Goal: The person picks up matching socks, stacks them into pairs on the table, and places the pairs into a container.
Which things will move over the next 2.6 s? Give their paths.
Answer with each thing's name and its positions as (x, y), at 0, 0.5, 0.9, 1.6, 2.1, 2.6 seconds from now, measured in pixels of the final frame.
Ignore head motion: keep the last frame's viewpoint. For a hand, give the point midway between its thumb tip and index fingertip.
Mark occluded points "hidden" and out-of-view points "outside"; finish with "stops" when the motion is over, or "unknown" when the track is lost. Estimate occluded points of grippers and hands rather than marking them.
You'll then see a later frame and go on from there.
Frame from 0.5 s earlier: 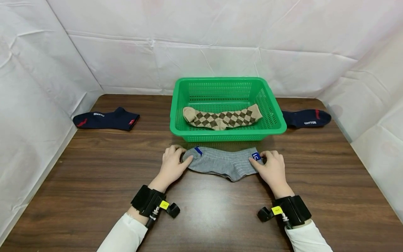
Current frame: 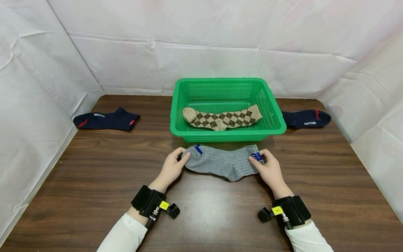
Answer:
gray sock with blue logo: (224, 162) (225, 160) (225, 159) (224, 161) (228, 162) (234, 126)
left hand: (188, 156) (185, 147) (185, 149) (181, 154) (184, 147) (186, 122)
right hand: (253, 159) (259, 152) (260, 151) (258, 152) (267, 152) (277, 117)

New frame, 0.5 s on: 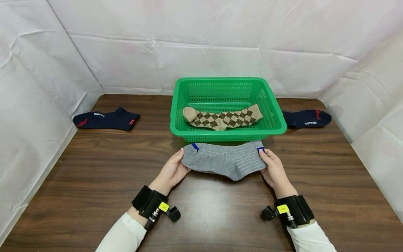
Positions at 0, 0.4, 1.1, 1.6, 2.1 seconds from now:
gray sock with blue logo: (225, 160) (226, 159) (225, 161) (229, 162) (234, 126)
left hand: (186, 147) (185, 149) (182, 153) (184, 147) (186, 121)
right hand: (260, 152) (260, 151) (258, 152) (267, 152) (278, 116)

